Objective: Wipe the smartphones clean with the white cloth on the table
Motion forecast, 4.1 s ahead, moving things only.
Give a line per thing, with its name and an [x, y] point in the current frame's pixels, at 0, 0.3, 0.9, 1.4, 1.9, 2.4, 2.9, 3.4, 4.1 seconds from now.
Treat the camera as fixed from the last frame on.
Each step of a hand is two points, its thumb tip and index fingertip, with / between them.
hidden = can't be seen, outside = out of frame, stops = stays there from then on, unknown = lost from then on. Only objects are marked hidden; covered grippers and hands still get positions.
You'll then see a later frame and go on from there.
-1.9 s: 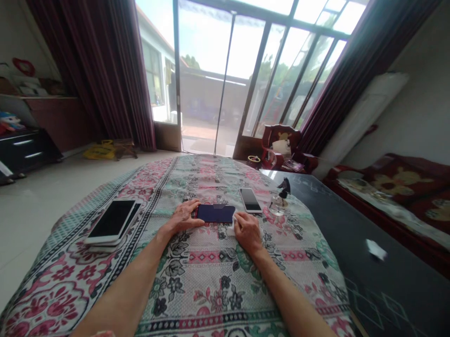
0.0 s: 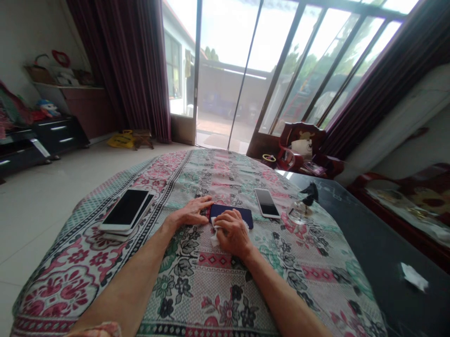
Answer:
white cloth: [216, 238] [218, 228] [215, 230] [219, 236] [247, 236] [237, 234] [214, 238] [221, 234] [234, 225]
right hand: [220, 227]/[213, 227] [222, 216]/[216, 212] [215, 216]/[209, 213] [222, 226]/[215, 224] [250, 228]/[244, 225] [239, 221]/[233, 216] [214, 223]/[208, 218] [224, 219]/[219, 214] [241, 213]/[237, 212]

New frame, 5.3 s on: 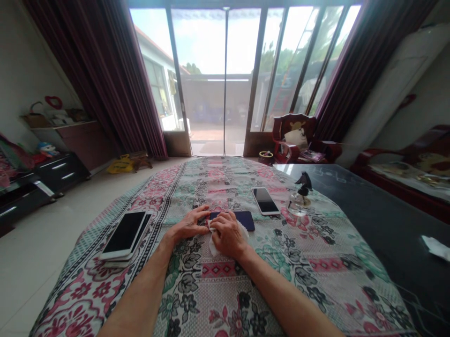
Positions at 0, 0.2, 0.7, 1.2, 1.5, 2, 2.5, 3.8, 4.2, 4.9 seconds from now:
white cloth: [214, 244] [214, 242] [214, 244] [215, 244] [217, 245] [247, 235] [241, 236] [243, 230] [246, 237] [243, 229]
right hand: [214, 230]/[208, 230] [215, 226]/[208, 218] [216, 239]/[207, 232] [219, 244]/[209, 239] [220, 244]/[212, 237] [251, 235]/[242, 230] [244, 234]/[238, 230] [248, 217]/[244, 217] [251, 227]/[246, 227] [246, 213]/[243, 215]

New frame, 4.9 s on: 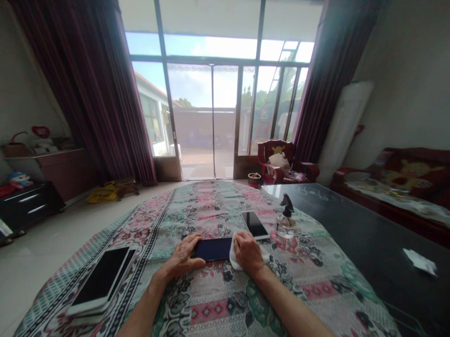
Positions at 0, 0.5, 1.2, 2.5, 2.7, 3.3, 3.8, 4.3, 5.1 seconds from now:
white cloth: [234, 257] [239, 267] [233, 254] [234, 257] [234, 257] [228, 258] [207, 265] [220, 263] [209, 265]
right hand: [236, 239]/[233, 242] [240, 254]/[236, 256] [236, 239]/[233, 241] [235, 238]/[232, 240] [235, 239]/[232, 240] [228, 239]/[226, 242] [204, 244]/[204, 247] [219, 243]/[217, 245] [209, 243]/[208, 245]

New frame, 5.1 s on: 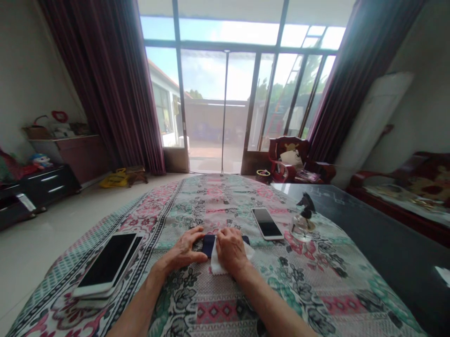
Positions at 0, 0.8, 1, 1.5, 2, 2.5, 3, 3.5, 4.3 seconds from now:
white cloth: [217, 260] [207, 259] [209, 259] [205, 258] [215, 262] [230, 261] [248, 263] [247, 263] [249, 268]
right hand: [218, 238]/[216, 239] [208, 239]/[206, 238] [210, 238]/[207, 238] [207, 239]/[203, 237] [215, 239]/[212, 239] [230, 240]/[226, 239] [248, 241]/[244, 238] [248, 241]/[245, 238] [250, 254]/[247, 249]

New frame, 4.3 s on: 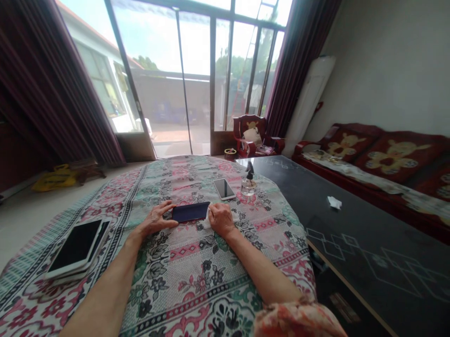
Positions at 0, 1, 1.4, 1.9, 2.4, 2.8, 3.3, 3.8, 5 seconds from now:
white cloth: [210, 221] [207, 217] [207, 213] [206, 214] [209, 217] [209, 216] [205, 212] [208, 215] [194, 219]
right hand: [210, 211]/[208, 209] [209, 209]/[206, 205] [208, 203]/[205, 200] [209, 203]/[205, 201] [210, 212]/[207, 210] [210, 211]/[206, 208] [206, 203]/[204, 200] [209, 211]/[206, 209] [194, 219]/[192, 221]

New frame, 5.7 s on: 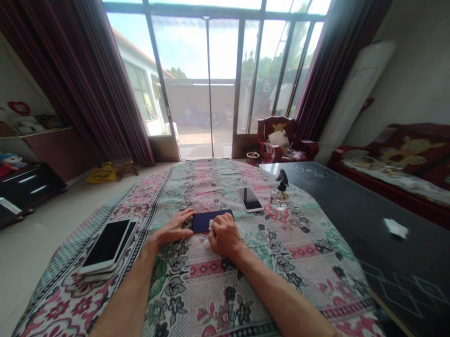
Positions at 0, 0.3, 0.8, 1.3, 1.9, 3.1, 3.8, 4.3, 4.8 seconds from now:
white cloth: [212, 229] [203, 232] [209, 230] [216, 231] [207, 233] [226, 232] [228, 231] [223, 231] [227, 230]
left hand: [190, 233]/[196, 214] [189, 233]/[195, 214] [190, 233]/[195, 214] [197, 234]/[197, 215] stops
right hand: [211, 232]/[211, 233] [203, 234]/[202, 236] [210, 232]/[207, 233] [218, 220]/[216, 219] [206, 226]/[202, 221] [227, 214]/[227, 219] [229, 215]/[231, 218] [222, 217]/[219, 215] [232, 216]/[230, 218]

